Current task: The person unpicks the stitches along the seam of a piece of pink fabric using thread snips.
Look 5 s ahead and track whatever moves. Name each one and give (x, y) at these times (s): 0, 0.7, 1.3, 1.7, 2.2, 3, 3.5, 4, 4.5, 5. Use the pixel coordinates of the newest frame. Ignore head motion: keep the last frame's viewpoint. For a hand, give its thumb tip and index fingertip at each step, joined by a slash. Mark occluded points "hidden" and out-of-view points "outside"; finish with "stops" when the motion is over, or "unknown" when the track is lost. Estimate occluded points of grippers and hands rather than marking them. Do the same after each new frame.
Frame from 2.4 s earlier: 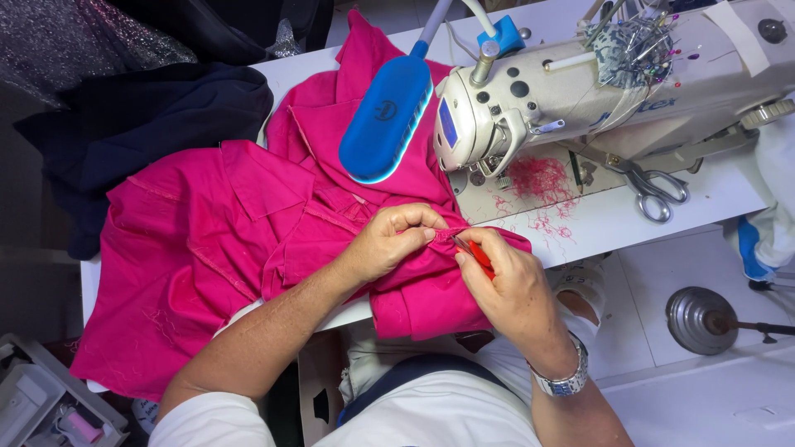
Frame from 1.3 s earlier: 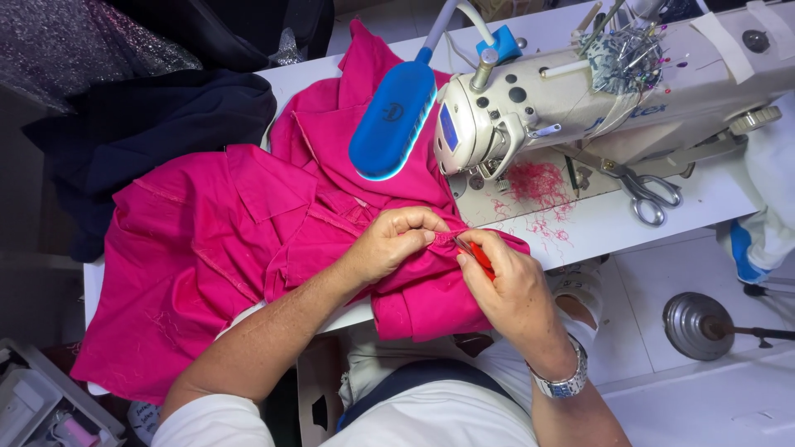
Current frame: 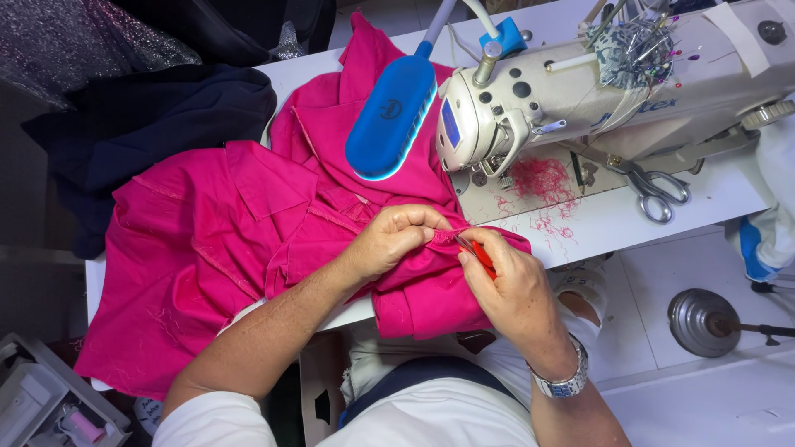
right hand: (462, 256)/(467, 235) (462, 257)/(467, 236) (467, 257)/(471, 238) (481, 260)/(477, 239) (468, 257)/(478, 226) (462, 254)/(469, 233) (463, 252)/(468, 233) (462, 252)/(469, 231) (462, 253)/(468, 230) (477, 255)/(476, 235)

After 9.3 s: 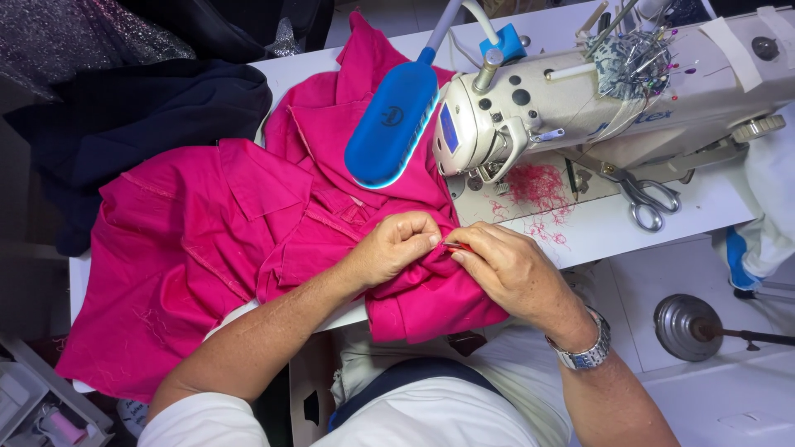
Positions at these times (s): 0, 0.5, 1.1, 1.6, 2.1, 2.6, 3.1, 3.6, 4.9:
red thread snips: (461, 247) (456, 253) (492, 245) (492, 243) (473, 261) (471, 262) (470, 261) (468, 258) (471, 267)
right hand: (456, 257)/(451, 240) (452, 260)/(445, 221) (477, 246)/(474, 207) (472, 243)/(473, 208) (457, 269)/(462, 244) (455, 270)/(460, 241) (452, 267)/(459, 242) (454, 265)/(462, 241) (454, 272)/(461, 248)

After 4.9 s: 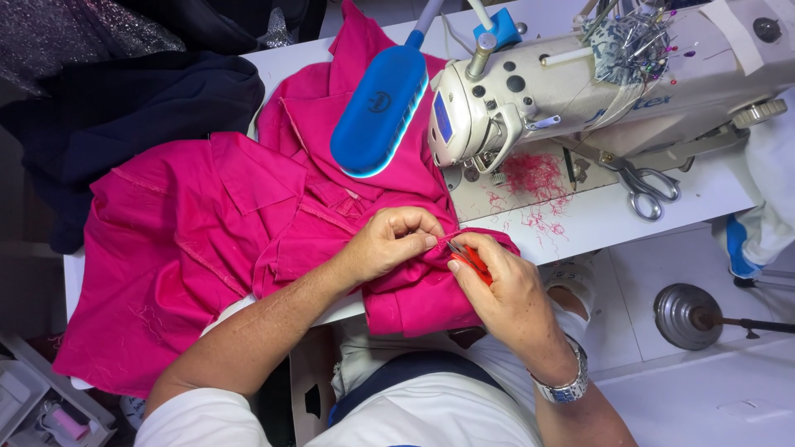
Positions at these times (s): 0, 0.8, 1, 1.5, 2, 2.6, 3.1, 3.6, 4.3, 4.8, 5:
red thread snips: (471, 260) (484, 239) (477, 255) (470, 259) (470, 254) (472, 250) (466, 251) stops
right hand: (454, 264)/(461, 240) (471, 243)/(481, 217) (460, 260)/(466, 234) (452, 262)/(461, 239) (455, 260)/(465, 233) (460, 261)/(464, 233) (457, 262)/(456, 239) (455, 263)/(455, 243) (450, 258)/(453, 233) (452, 255)/(451, 221) (447, 264)/(452, 219)

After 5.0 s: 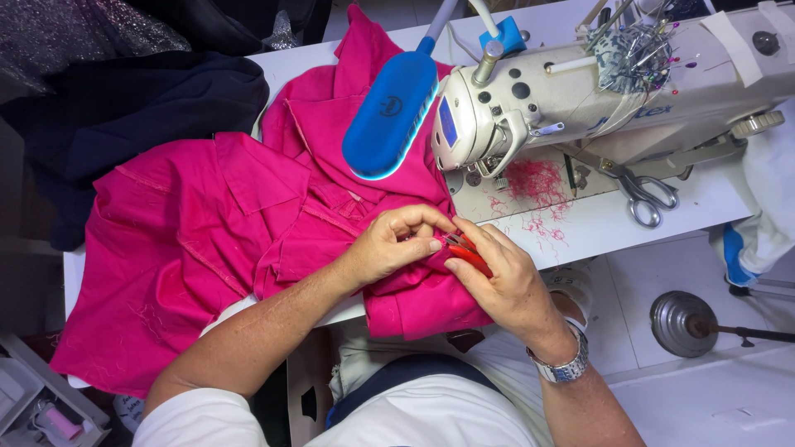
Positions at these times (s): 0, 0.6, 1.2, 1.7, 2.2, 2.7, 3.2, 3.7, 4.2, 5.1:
red thread snips: (466, 252) (454, 247) (496, 249) (502, 235) (467, 259) (468, 263) (470, 262) (537, 243) (513, 257) (481, 259)
right hand: (451, 265)/(456, 220) (456, 258)/(457, 214) (481, 248)/(486, 203) (484, 235)/(492, 196) (456, 252)/(460, 243) (459, 252)/(464, 244) (460, 253)/(464, 247) (520, 224)/(527, 225) (492, 241)/(498, 231) (468, 262)/(478, 234)

